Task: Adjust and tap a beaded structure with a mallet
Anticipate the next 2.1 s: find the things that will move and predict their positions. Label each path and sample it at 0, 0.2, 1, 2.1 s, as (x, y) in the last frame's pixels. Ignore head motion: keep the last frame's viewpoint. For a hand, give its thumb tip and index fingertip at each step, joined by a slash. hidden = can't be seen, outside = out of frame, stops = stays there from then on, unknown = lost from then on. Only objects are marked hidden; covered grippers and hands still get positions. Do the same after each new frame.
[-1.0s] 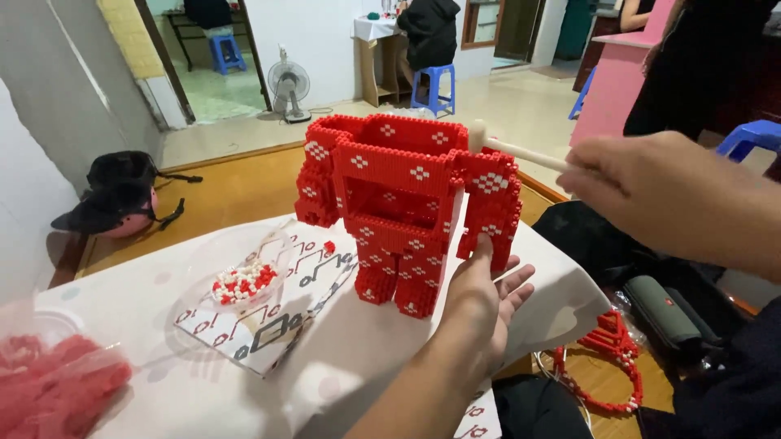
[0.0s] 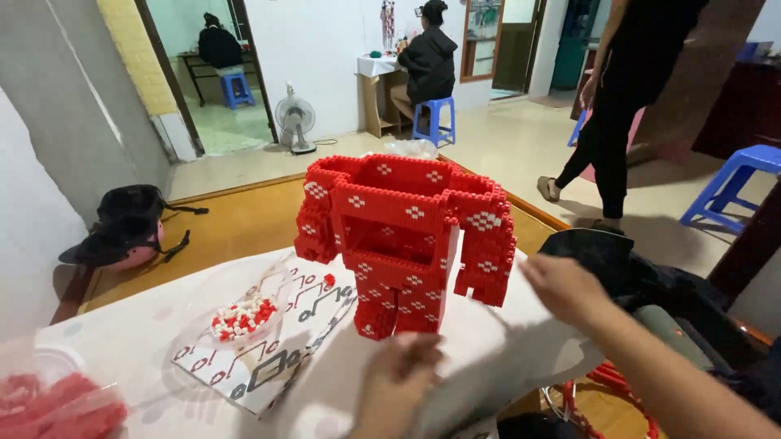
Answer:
red and white beaded robot figure: (398, 244) (398, 244) (421, 243) (424, 241)
left hand: (425, 351)/(436, 339) (360, 300)/(347, 289) (396, 292)/(380, 287) (393, 294)/(379, 293)
right hand: (522, 260)/(530, 290) (486, 285)/(493, 289) (436, 292)/(434, 269) (453, 279)/(443, 255)

